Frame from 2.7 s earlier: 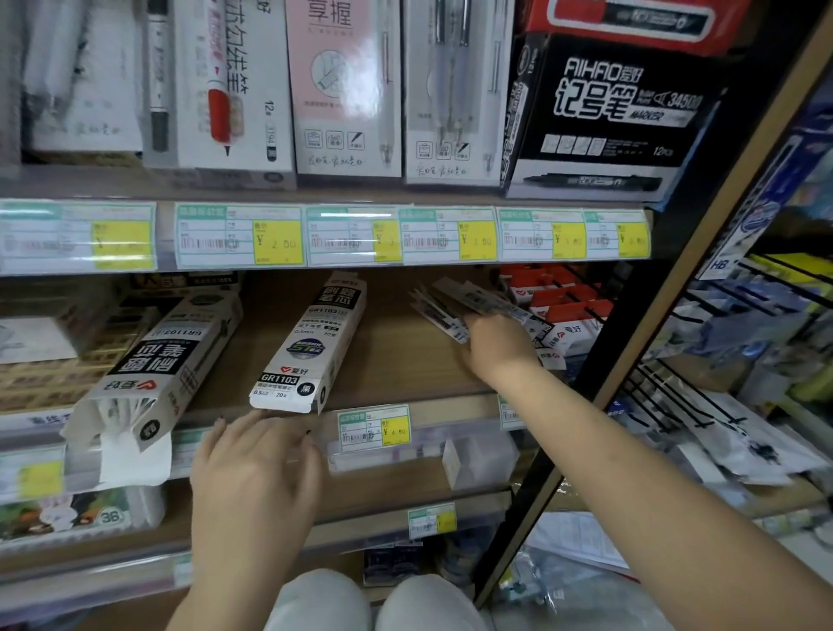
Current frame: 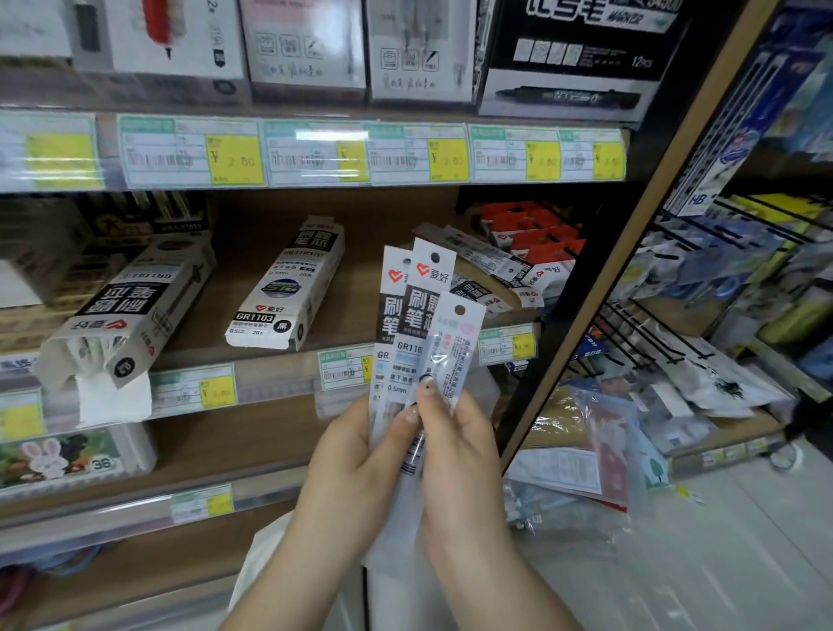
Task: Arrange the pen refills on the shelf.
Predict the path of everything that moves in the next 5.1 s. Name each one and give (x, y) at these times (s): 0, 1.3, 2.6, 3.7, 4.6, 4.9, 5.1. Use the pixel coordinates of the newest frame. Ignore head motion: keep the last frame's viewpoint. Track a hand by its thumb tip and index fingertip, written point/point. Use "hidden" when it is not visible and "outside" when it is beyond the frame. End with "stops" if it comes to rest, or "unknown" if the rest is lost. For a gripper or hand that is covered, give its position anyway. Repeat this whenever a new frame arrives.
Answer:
bunch of packaged pen refills: (416, 377) (416, 397) (388, 400) (370, 387) (397, 390) (429, 397) (419, 392)
left hand: (413, 417)/(425, 424) (401, 411)/(418, 412) (383, 420)/(396, 408) (371, 410)/(383, 402) (401, 421)/(400, 399) (421, 431)/(428, 399) (428, 451)/(421, 404)
right hand: (418, 377)/(395, 362) (400, 394)/(402, 376) (452, 418)/(401, 405) (563, 357)/(494, 420) (476, 376)/(495, 340) (456, 371)/(474, 342) (441, 362)/(463, 328)

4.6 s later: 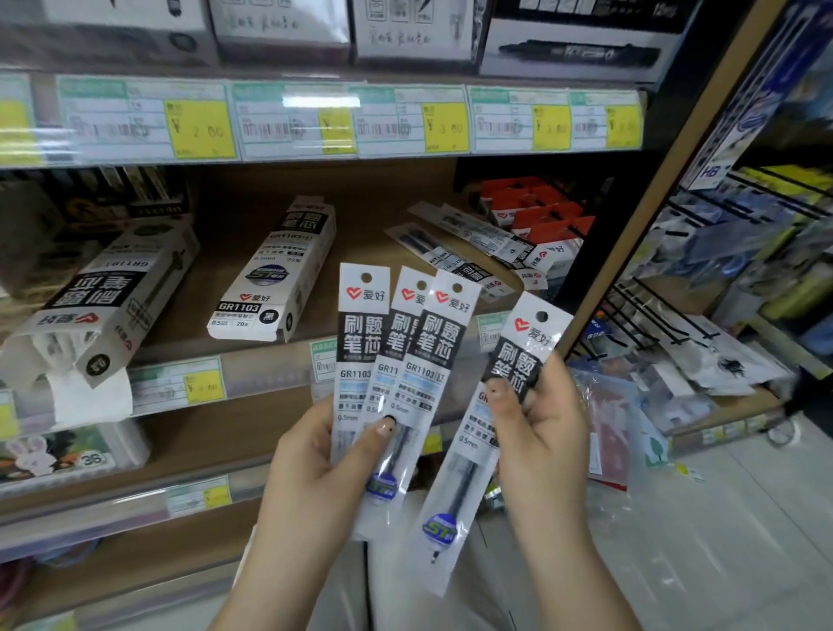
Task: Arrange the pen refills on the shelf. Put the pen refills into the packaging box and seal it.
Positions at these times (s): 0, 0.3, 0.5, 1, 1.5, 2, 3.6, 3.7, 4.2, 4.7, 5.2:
white GR1103 refill box: (273, 272) (273, 272) (273, 272) (273, 272) (273, 272) (273, 272) (273, 272) (275, 269) (237, 250) (405, 505) (442, 515)
bunch of packaged pen refills: (393, 384) (428, 391) (418, 385) (350, 347) (353, 347) (384, 377) (435, 378) (436, 379) (456, 381) (558, 366) (503, 417)
packaged pen refill: hidden hidden hidden (427, 245) (427, 242) (449, 400) hidden hidden hidden hidden hidden
left hand: (399, 416)/(397, 393) (420, 427)/(427, 393) (428, 448)/(420, 398) (360, 392)/(348, 367) (364, 385)/(351, 366) (396, 411)/(390, 388) (222, 378)/(241, 300) (223, 355)/(240, 299) (105, 248)/(127, 243) (364, 411)/(365, 432) (413, 428)/(417, 442)
right hand: (478, 368)/(499, 329) (457, 363)/(476, 332) (441, 354)/(464, 315) (471, 285)/(461, 266) (486, 265)/(468, 261) (471, 330)/(468, 329) (402, 366)/(393, 343) (402, 368)/(393, 346) (423, 369)/(414, 342) (490, 379)/(486, 359) (444, 443)/(447, 427)

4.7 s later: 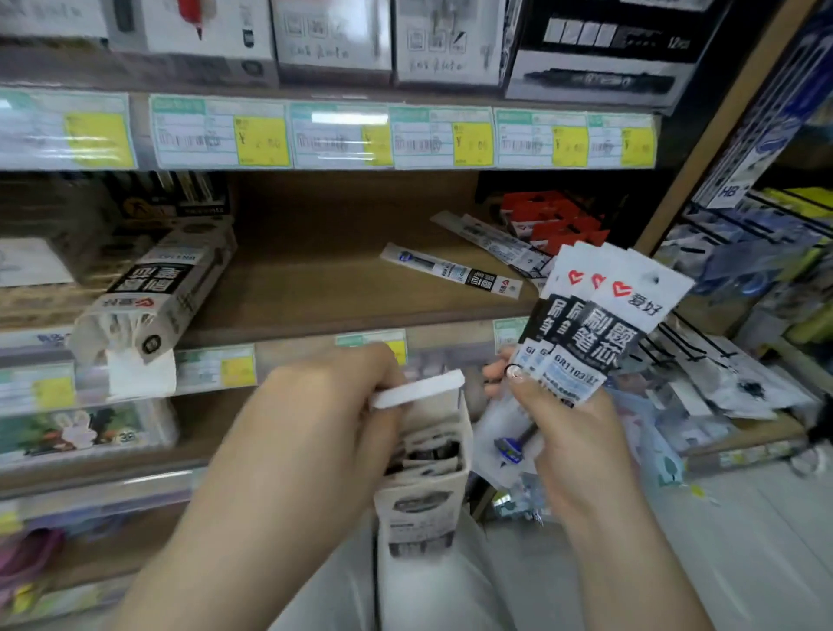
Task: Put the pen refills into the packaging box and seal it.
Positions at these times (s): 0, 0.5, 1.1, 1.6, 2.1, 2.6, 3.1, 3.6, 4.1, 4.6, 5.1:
white GR1103 refill box: (424, 468) (453, 492) (452, 459) (448, 483) (448, 481) (474, 495) (479, 504) (483, 508) (483, 504) (478, 505) (471, 513)
bunch of packaged pen refills: (568, 364) (514, 411) (507, 396) (507, 402) (511, 401) (585, 330) (547, 351) (510, 380) (482, 413) (468, 441) (453, 452)
left hand: (388, 392)/(388, 410) (429, 418)/(432, 429) (464, 485)/(460, 443) (424, 506)/(424, 472) (441, 497)/(435, 488) (454, 496)/(466, 487) (437, 518)/(458, 497) (450, 507)/(466, 488) (449, 503)/(461, 483) (443, 509)/(456, 491) (440, 513)/(459, 495)
right hand: (503, 375)/(500, 355) (457, 433)/(460, 418) (474, 420)/(471, 399) (479, 422)/(476, 411) (476, 418)/(476, 403) (505, 328)/(514, 334) (472, 365)/(479, 367) (433, 405)/(454, 396) (452, 428)/(445, 375) (447, 443)/(465, 451) (466, 420)/(470, 433)

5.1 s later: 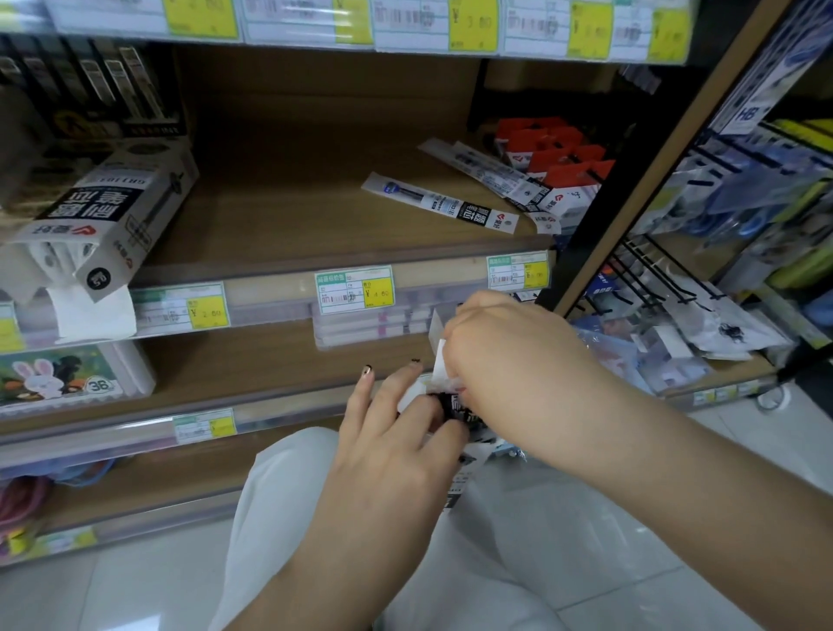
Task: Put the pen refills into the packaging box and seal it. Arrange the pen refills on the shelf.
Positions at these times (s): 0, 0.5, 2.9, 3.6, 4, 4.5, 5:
white GR1103 refill box: (463, 453) (426, 463) (290, 197) (292, 179) (293, 168) stops
bunch of packaged pen refills: (445, 393) (418, 391) hidden hidden hidden hidden hidden
bunch of packaged pen refills: (484, 172) (484, 172) (484, 172) (484, 172) (432, 152) (439, 138) (436, 128)
packaged pen refill: (440, 203) (440, 203) (440, 203) (440, 203) (433, 165) (453, 174) (453, 174)
left hand: (430, 454)/(450, 436) (418, 437)/(419, 422) (253, 237)/(264, 230) (314, 259)/(299, 243) (309, 263)/(299, 295) (316, 251)/(313, 289) (351, 274)/(348, 301)
right hand: (458, 359)/(464, 372) (410, 373)/(410, 364) (491, 230)/(495, 250) (430, 213)/(456, 153) (458, 203)/(451, 181) (496, 168)/(467, 132) (483, 150)/(468, 119)

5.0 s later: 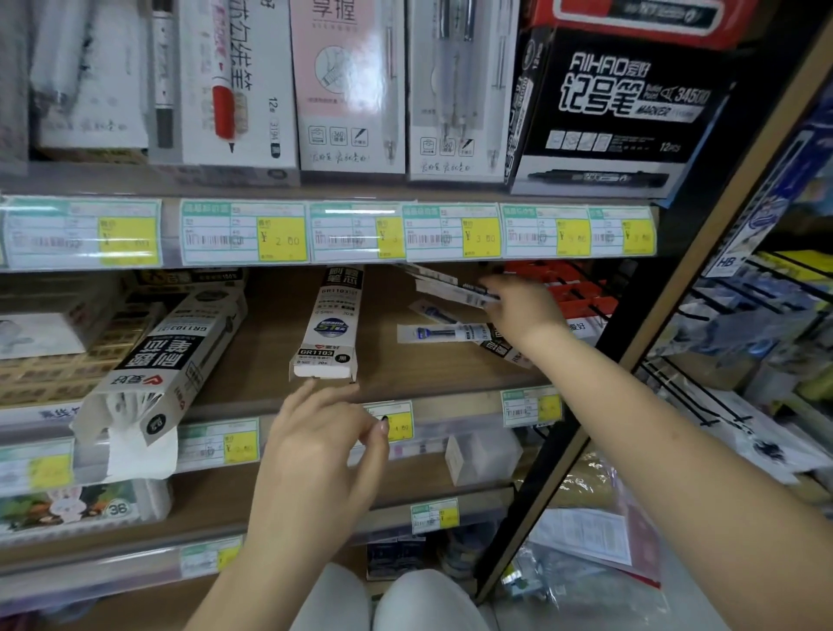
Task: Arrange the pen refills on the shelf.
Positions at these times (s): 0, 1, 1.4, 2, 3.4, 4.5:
bunch of packaged pen refills: (453, 286) (414, 518) (437, 500) (455, 463) (408, 480) (368, 444)
left hand: (377, 422)/(372, 446) (381, 472)/(412, 487) (323, 445)/(356, 484) (320, 429)/(354, 421) (310, 433)/(344, 446) (372, 486)/(381, 500)
right hand: (493, 295)/(480, 269) (414, 481)/(394, 464) (429, 492)/(409, 479) (453, 448)/(427, 449) (445, 477)/(427, 478) (438, 399)/(417, 372)

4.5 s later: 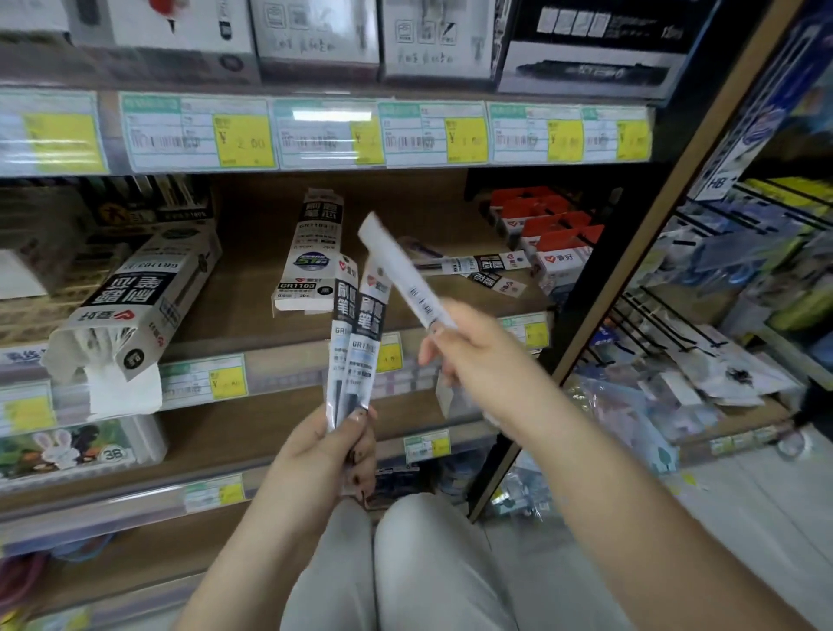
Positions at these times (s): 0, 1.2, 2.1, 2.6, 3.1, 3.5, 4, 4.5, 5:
bunch of packaged pen refills: (354, 351) (417, 446) (424, 379) (370, 321) (355, 321) (338, 328) (384, 364) (382, 359) (349, 358)
packaged pen refill: (466, 264) (466, 264) (466, 264) (466, 264) (448, 259) (457, 246) (399, 359) (401, 363) hidden
packaged pen refill: (482, 276) (482, 276) (482, 276) (482, 276) (482, 276) (482, 276) (482, 276) (482, 276) (433, 258)
left hand: (363, 412)/(373, 424) (433, 496)/(440, 520) (411, 427)/(431, 458) (366, 357)/(381, 366) (353, 347)/(364, 348) (342, 351)/(354, 346) (414, 412)/(407, 397) (397, 396)/(405, 395) (361, 394)/(370, 398)
right hand: (426, 323)/(404, 298) (398, 362)/(410, 329) (386, 408)/(369, 394) (487, 255)/(488, 219) (490, 258)/(475, 260) (515, 254)/(498, 248) (446, 315)/(435, 322) (435, 325)/(426, 332) (489, 265)/(470, 259)

